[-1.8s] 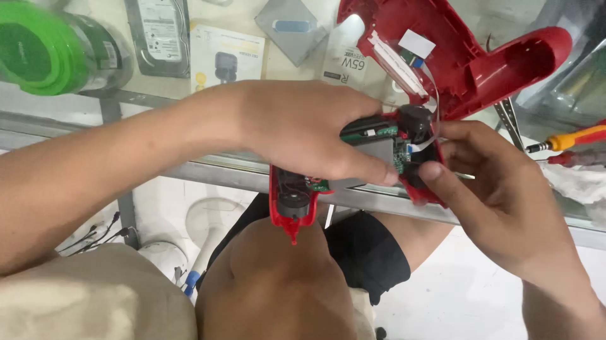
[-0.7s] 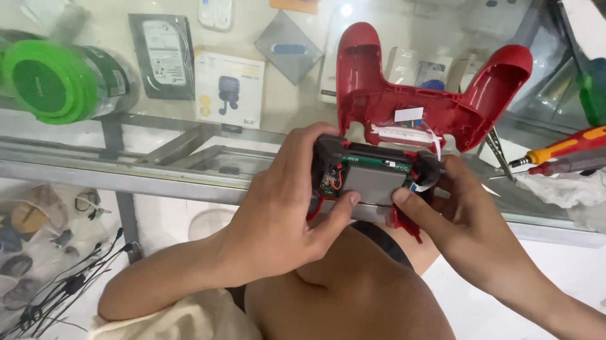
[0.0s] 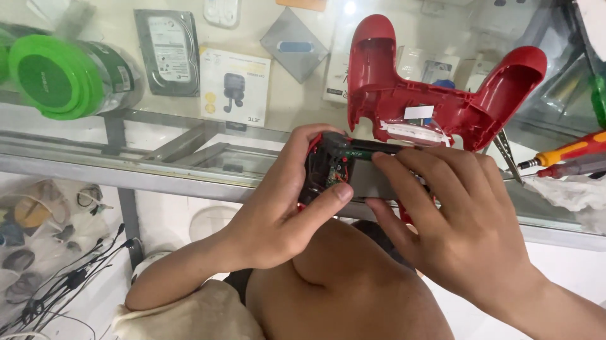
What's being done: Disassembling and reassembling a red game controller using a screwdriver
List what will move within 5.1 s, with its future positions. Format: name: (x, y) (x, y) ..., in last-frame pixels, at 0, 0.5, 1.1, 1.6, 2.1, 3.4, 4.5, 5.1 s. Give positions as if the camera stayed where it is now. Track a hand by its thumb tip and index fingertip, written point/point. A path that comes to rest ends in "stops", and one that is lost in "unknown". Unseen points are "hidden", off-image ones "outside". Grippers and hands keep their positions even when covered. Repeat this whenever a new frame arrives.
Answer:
red controller body with circuit board and battery: (369, 174) (367, 176) (361, 174) (359, 175) (363, 176) (361, 184) (367, 176) (400, 160)
left hand: (345, 186)/(342, 142) (349, 192)/(340, 141) (345, 190)/(334, 139) (336, 193)/(329, 139) (325, 192)/(326, 138) (316, 199)/(324, 140) (316, 184)/(335, 139) (249, 195)/(352, 130)
right hand: (371, 194)/(386, 160) (364, 195)/(385, 153) (360, 191)/(375, 157) (360, 187)/(370, 153) (402, 199)/(383, 135) (424, 203)/(395, 137) (387, 211)/(387, 165) (438, 188)/(433, 133)

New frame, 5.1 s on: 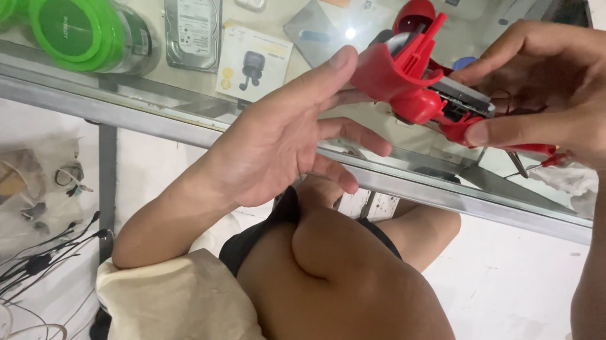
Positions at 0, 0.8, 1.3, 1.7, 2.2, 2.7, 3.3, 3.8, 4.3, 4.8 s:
red controller body with circuit board and battery: (445, 94) (383, 140) (370, 147) (355, 149) (354, 154) (365, 158) (366, 162) (371, 160) (375, 156) (377, 153)
red controller back shell: (445, 68) (445, 68) (445, 68) (442, 93) (434, 79) stops
left hand: (343, 58)/(403, 64) (363, 152)/(348, 111) (348, 157)/(340, 110) (333, 158)/(325, 118) (330, 158)/(325, 113) (339, 163)/(331, 114) (342, 173)/(332, 121) (345, 169)/(334, 119) (335, 166)/(340, 113) (352, 164)/(339, 110)
right hand: (465, 142)/(465, 88) (408, 170)/(418, 133) (459, 145)/(450, 112) (451, 140)/(444, 118) (405, 184)/(422, 147) (407, 178)/(421, 170) (400, 181)/(418, 162) (407, 179)/(425, 162) (385, 191)/(428, 148) (386, 181)/(429, 154)

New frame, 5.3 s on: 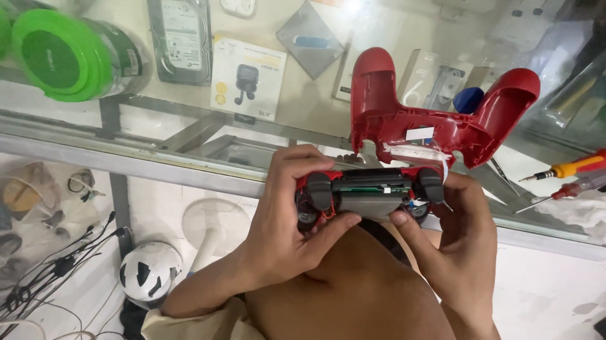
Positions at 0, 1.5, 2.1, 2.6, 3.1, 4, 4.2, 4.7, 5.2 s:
red controller body with circuit board and battery: (369, 196) (364, 192) (369, 197) (357, 198) (354, 198) (375, 186) (382, 190) (379, 188) (369, 187)
left hand: (354, 216)/(327, 161) (344, 206)/(322, 159) (345, 218)/(323, 167) (335, 212)/(315, 166) (331, 210)/(313, 168) (332, 196)/(329, 176) (340, 202)/(335, 184) (334, 204)/(326, 181) (325, 204)/(317, 176)
right hand: (397, 213)/(427, 182) (390, 212)/(426, 178) (392, 212)/(426, 181) (437, 209)/(446, 196) (488, 179)/(516, 169) (414, 199)/(428, 205) (413, 207)/(434, 206) (410, 211)/(435, 212) (381, 217)/(421, 205)

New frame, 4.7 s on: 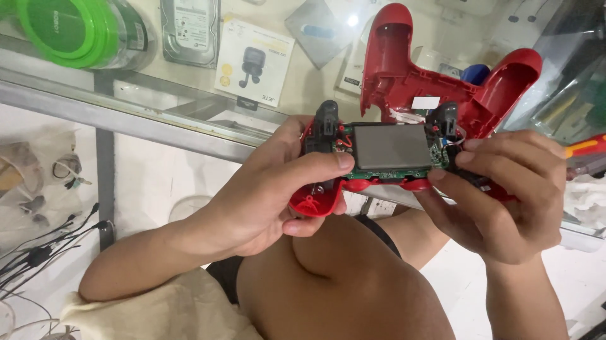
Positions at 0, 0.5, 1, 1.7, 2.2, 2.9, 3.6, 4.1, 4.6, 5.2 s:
red controller body with circuit board and battery: (390, 151) (381, 149) (382, 154) (377, 140) (385, 146) (372, 157) (372, 162) (364, 174) (356, 158) (351, 133)
red controller back shell: (437, 94) (437, 94) (437, 94) (437, 94) (437, 94) (437, 94) (437, 94) (425, 108) (430, 86) (426, 111)
left hand: (347, 160)/(337, 145) (338, 160)/(328, 140) (341, 165)/(330, 138) (352, 134)/(346, 161) (353, 154)/(341, 139) (351, 168)/(340, 124) (345, 175)/(334, 132) (339, 179)/(329, 140) (329, 164)/(319, 125) (345, 137)/(323, 110)
right hand: (418, 177)/(443, 176) (390, 183)/(430, 169) (386, 179)/(395, 157) (366, 162)/(381, 127) (385, 148)/(374, 145) (407, 163)/(434, 116) (395, 167)/(406, 124) (465, 117)/(504, 90) (504, 81)/(504, 84) (507, 191)/(538, 124)

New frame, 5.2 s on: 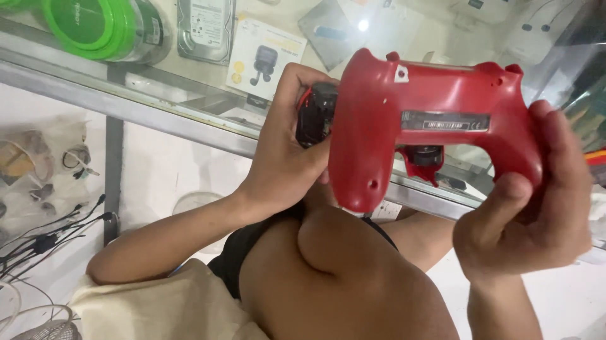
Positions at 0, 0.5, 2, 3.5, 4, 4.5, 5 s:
red controller body with circuit board and battery: (365, 123) (386, 99) (387, 130) (398, 134) (405, 136) (409, 138) (414, 144)
red controller back shell: (440, 106) (414, 133) (414, 127) (405, 134) (413, 135) (413, 132) (416, 123)
left hand: (359, 126)/(337, 99) (382, 139)/(353, 83) (333, 108)/(372, 83) (340, 102)/(374, 83) (341, 106)/(378, 84) (343, 105)/(377, 81) (339, 100)/(375, 80)
right hand: (522, 184)/(555, 120) (445, 158)/(524, 97) (465, 140)/(500, 109) (418, 170)/(448, 107) (429, 172)/(449, 111) (427, 172)/(446, 109) (428, 166)/(441, 103)

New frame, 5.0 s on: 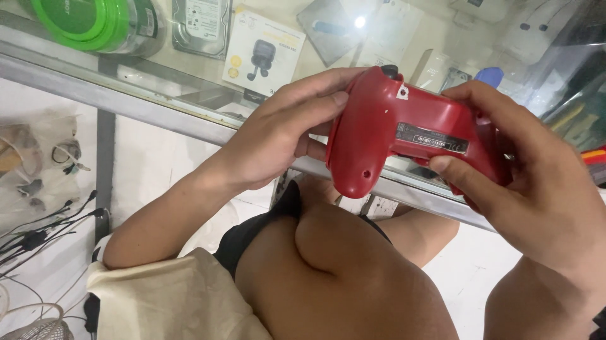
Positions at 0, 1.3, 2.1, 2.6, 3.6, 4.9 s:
red controller body with circuit board and battery: (419, 142) (434, 142) (440, 141) (443, 143) (436, 130) (427, 135)
red controller back shell: (426, 121) (439, 104) (446, 98) (449, 103) (437, 123) (425, 142)
left hand: (344, 96)/(380, 76) (350, 79)/(385, 78) (354, 73)/(388, 75) (355, 74)/(393, 74) (380, 169)/(399, 85) (377, 144)/(387, 102)
right hand: (433, 164)/(447, 101) (452, 148)/(448, 101) (464, 146)/(461, 86) (465, 149)/(465, 88) (446, 156)/(475, 87) (478, 155)/(502, 120)

